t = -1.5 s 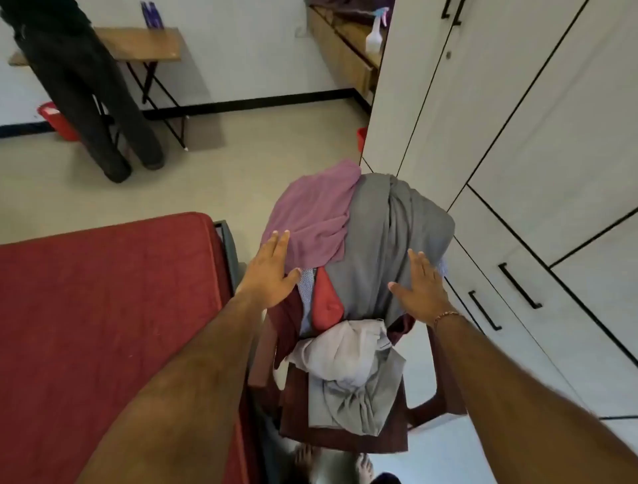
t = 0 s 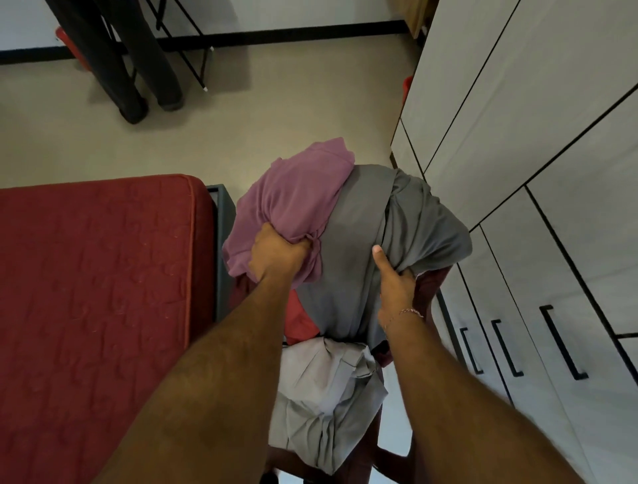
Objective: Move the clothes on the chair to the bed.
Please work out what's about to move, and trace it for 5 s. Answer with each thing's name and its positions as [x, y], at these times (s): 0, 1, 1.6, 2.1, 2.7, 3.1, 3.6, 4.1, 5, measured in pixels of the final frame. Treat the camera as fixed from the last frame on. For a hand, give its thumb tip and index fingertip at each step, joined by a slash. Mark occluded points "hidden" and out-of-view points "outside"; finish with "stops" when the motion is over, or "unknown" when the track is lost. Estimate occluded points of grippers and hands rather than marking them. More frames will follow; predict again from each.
bundle of mixed clothes: [344, 239] [347, 246] [341, 189] [6, 182] outside outside stops
light-colored pants: [324, 399] [324, 399] [324, 399] [324, 399] [324, 399] [324, 399] [324, 399] [318, 380] [258, 432]
left hand: [310, 233]/[275, 232] [287, 254]/[280, 253] [258, 153]/[248, 135] unknown
right hand: [376, 244]/[389, 255] [381, 267]/[388, 260] [381, 146]/[389, 116] unknown

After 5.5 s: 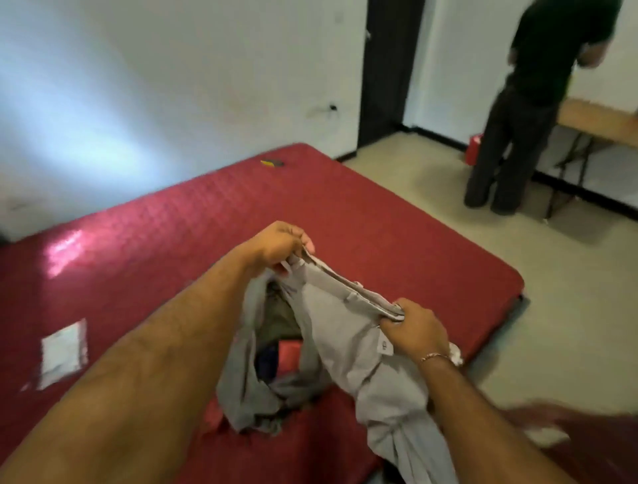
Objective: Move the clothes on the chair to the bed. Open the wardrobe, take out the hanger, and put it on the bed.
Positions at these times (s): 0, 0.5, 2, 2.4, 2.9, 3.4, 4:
light-colored pants: [364, 349] [192, 74] [230, 288] [230, 288] [230, 288] hidden hidden
left hand: [289, 258]/[310, 260] outside [398, 446]/[403, 389] outside outside unknown
right hand: [384, 319]/[392, 321] outside [426, 454]/[447, 405] outside/[314, 469] outside unknown

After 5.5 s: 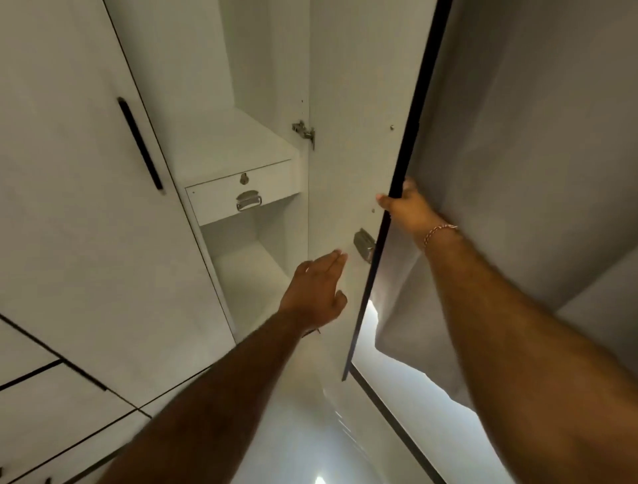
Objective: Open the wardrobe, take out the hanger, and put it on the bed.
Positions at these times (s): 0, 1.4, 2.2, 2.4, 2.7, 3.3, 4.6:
right wardrobe door: [359, 150] [306, 185] hidden hidden hidden hidden hidden
left wardrobe door: [85, 200] [25, 143] outside outside outside outside outside
left hand: [341, 289]/[342, 250] [155, 252]/[131, 211] [157, 302]/[94, 268] [113, 351]/[25, 324] [24, 428]/outside outside [38, 181]/outside
right hand: [378, 197]/[387, 188] [149, 169]/[159, 163] [133, 245]/[117, 273] [89, 278]/[60, 315] outside outside [123, 155]/[132, 163]

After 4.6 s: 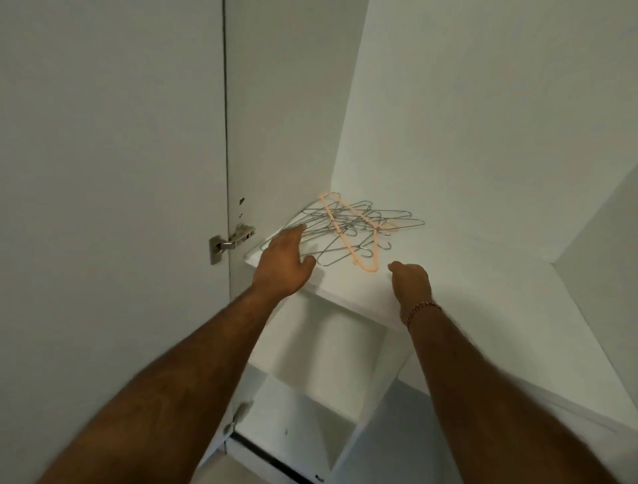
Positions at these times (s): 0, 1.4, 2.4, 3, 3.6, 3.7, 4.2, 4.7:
bunch of wire and peach plastic hangers: [347, 228] [358, 217] [362, 222] [356, 212] [341, 221] stops
left hand: [310, 258]/[299, 230] [331, 209]/[316, 214] [360, 216]/[360, 190] [355, 189]/[350, 197] [327, 213]/[312, 211] stops
right hand: [390, 268]/[391, 277] [372, 213]/[368, 219] [392, 215]/[380, 224] [375, 204]/[369, 215] [374, 197]/[361, 211] [377, 196]/[364, 209] [400, 218]/[402, 210] [396, 229]/[402, 227]

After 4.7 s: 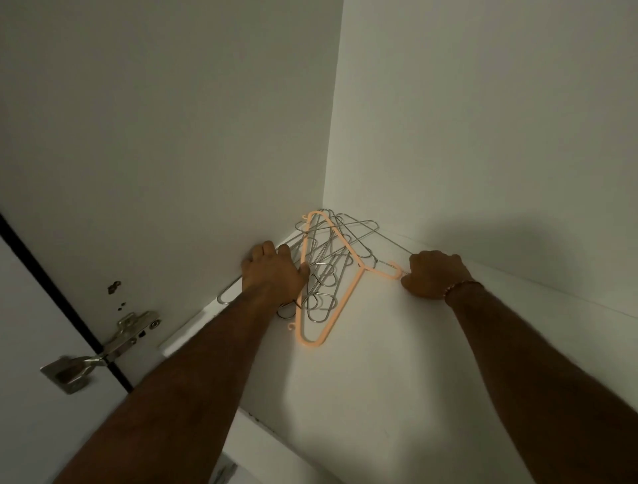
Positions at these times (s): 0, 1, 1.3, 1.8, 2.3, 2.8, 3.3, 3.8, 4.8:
bunch of wire and peach plastic hangers: [324, 269] [330, 286] [322, 291] [329, 284] [340, 283] [338, 291] [331, 310] [315, 386] outside
left hand: [306, 262]/[281, 253] [311, 257]/[290, 256] [301, 249]/[291, 265] [313, 259]/[310, 267] [330, 257]/[313, 276] [336, 263]/[319, 273] [324, 287]/[312, 298] [304, 363]/[284, 387] unknown
right hand: [406, 275]/[416, 270] [343, 285]/[372, 277] [321, 278]/[354, 271] [332, 284]/[361, 276] [346, 287]/[379, 272] [344, 291]/[365, 282] [337, 309]/[355, 294] [329, 382]/[345, 370] outside

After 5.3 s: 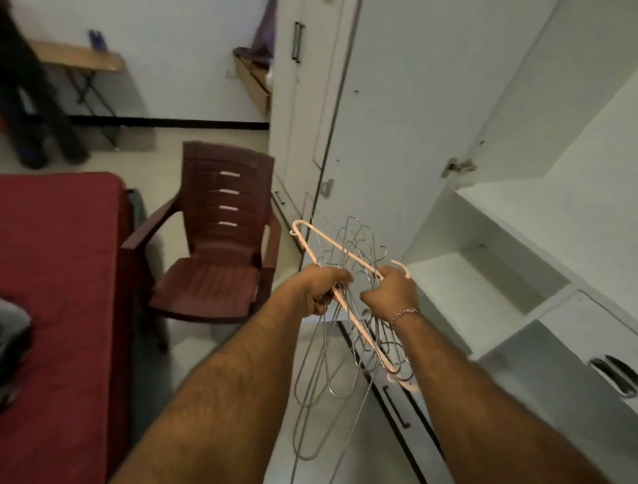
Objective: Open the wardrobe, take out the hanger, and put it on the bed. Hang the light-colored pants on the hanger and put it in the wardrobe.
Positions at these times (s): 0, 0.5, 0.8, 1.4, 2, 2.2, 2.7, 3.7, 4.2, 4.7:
bunch of wire and peach plastic hangers: [347, 314] [163, 333] outside outside outside outside outside outside outside hidden
left hand: [350, 280]/[340, 290] [119, 321]/[113, 333] outside outside outside outside outside outside outside outside
right hand: [365, 296]/[370, 280] [130, 323]/[145, 300] outside outside outside outside outside outside outside outside

